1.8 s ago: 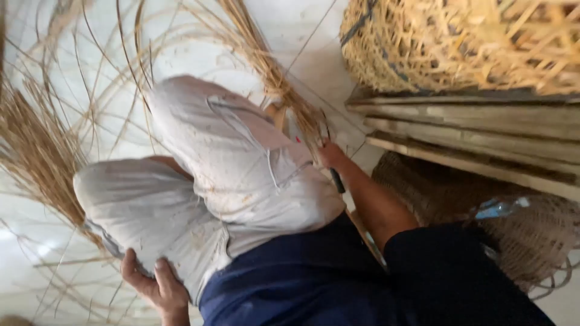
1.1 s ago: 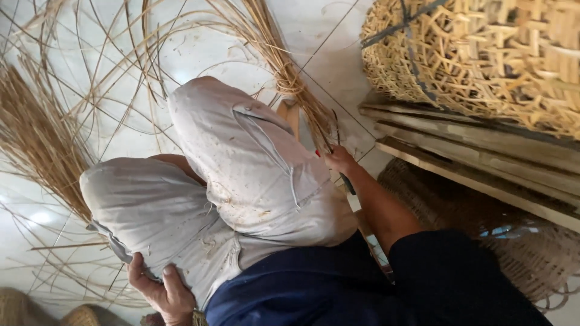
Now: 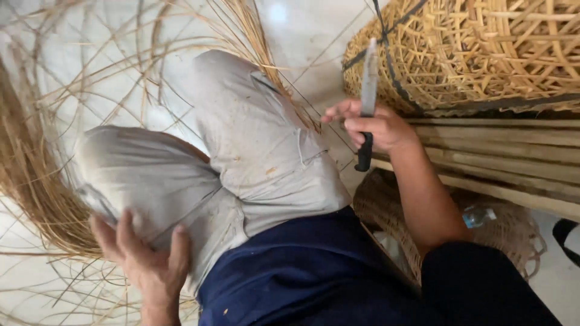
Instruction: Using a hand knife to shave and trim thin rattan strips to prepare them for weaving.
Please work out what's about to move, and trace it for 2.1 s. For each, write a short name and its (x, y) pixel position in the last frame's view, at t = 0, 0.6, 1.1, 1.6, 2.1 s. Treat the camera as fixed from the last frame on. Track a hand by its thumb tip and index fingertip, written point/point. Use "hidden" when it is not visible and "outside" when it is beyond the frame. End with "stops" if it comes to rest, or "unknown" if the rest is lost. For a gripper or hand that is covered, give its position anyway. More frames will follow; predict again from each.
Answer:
black-handled knife: (367, 107) hidden (298, 188) (340, 166) (327, 168)
long thin rattan strip: hidden (326, 265) outside (155, 277) (269, 176)
tied bundle of rattan strips: (254, 41) (89, 166) (192, 82) (264, 26) (254, 7)
left hand: (181, 232)/(127, 214) (329, 224)/(334, 185) unknown
right hand: (348, 124)/(330, 115) outside (276, 218)/(246, 124) (301, 142)/(293, 119) (301, 139)/(301, 132)

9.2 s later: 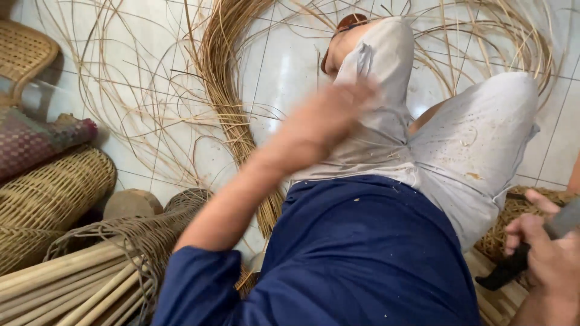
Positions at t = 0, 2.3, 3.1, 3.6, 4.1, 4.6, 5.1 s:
black-handled knife: (555, 228) hidden hidden (550, 210) outside outside outside
long thin rattan strip: hidden hidden hidden (473, 185) (432, 186) (443, 153) (414, 142)
left hand: (336, 125)/(355, 83) (390, 175)/(396, 153) (284, 161)/(285, 157) (384, 199)/(392, 157) (367, 197)/(375, 192) (303, 141)/(291, 143) (216, 79)/(205, 65)

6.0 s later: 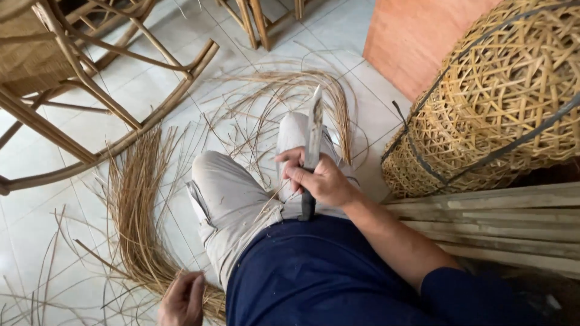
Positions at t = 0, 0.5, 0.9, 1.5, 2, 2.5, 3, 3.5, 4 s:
black-handled knife: (313, 152) (314, 151) (270, 176) (314, 150) (319, 153) (314, 172) (310, 166) (288, 202) (292, 183)
long thin rattan strip: (267, 201) (265, 211) (256, 202) (261, 203) (263, 204) (268, 207) (271, 207) (263, 211) (269, 213)
left hand: (201, 279)/(202, 275) (155, 313)/(142, 300) (282, 220)/(259, 181) (236, 222)/(241, 215) (247, 226)/(246, 220) (263, 208)/(272, 204) (269, 215)/(271, 208) (273, 216)/(275, 212) (270, 221)/(274, 215)
right hand: (288, 168)/(279, 164) (291, 168)/(282, 159) (257, 192)/(244, 192) (285, 181)/(277, 168) (287, 185)/(280, 176) (281, 207)/(275, 203) (281, 196)/(278, 185) (266, 217)/(254, 201) (276, 201)/(267, 207)

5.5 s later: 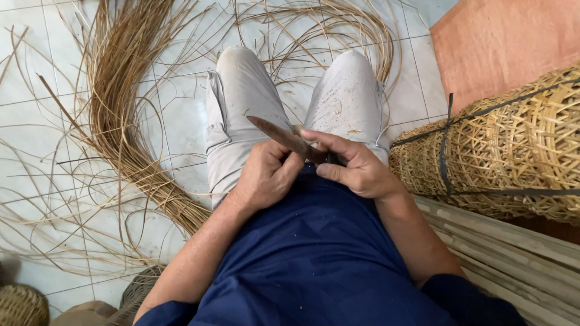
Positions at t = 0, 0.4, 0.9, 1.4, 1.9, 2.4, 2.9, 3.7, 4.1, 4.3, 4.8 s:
black-handled knife: (297, 145) (292, 141) (299, 146) (332, 122) (302, 114) (352, 95) (360, 97) (298, 146) (304, 152) (330, 119) (388, 130)
long thin rattan strip: (295, 145) (303, 150) (299, 149) (297, 141) (295, 132) (316, 110) (310, 109) (330, 138) (326, 140) (314, 138) (304, 127)
left hand: (309, 141)/(312, 160) (311, 150)/(309, 155) (303, 148)/(301, 157) (201, 185)/(202, 199) (230, 126)/(233, 81) (288, 129)/(294, 138) (276, 137)/(284, 121) (300, 158)/(299, 164) (302, 151)/(310, 154) (290, 156)/(297, 151) (286, 147)/(283, 151)
right hand: (316, 169)/(303, 130) (313, 158)/(307, 131) (308, 156)/(305, 124) (337, 137)/(343, 107) (317, 140)/(305, 104) (350, 119)/(344, 79) (357, 116)/(354, 71) (323, 175)/(306, 138) (328, 171)/(312, 127) (339, 149)/(328, 113) (382, 129)/(382, 74)

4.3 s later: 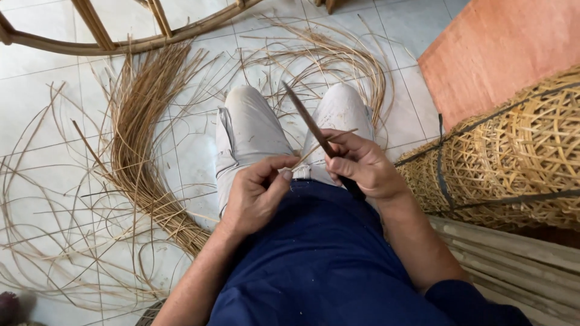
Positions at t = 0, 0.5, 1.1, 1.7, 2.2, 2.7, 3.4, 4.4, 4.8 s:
black-handled knife: (321, 139) (371, 145) (289, 170) (336, 142) (296, 149) (288, 155) (284, 154) (286, 156) (312, 146)
long thin rattan strip: (308, 156) (299, 148) (308, 157) (310, 155) (314, 144) (310, 145) (309, 146) (309, 148) (305, 144)
left hand: (288, 172)/(294, 168) (285, 165)/(283, 170) (293, 169)/(295, 175) (298, 170)/(298, 173) (302, 157)/(304, 159) (309, 162)/(307, 171) (296, 168)/(294, 174) (297, 172)/(294, 168) (292, 165)/(298, 159)
right hand: (330, 164)/(319, 134) (364, 143)/(360, 99) (312, 191)/(297, 155) (337, 158)/(325, 124) (314, 175)/(298, 140) (306, 176)/(299, 140) (300, 174)/(294, 141) (305, 176)/(295, 141) (319, 167)/(307, 131)

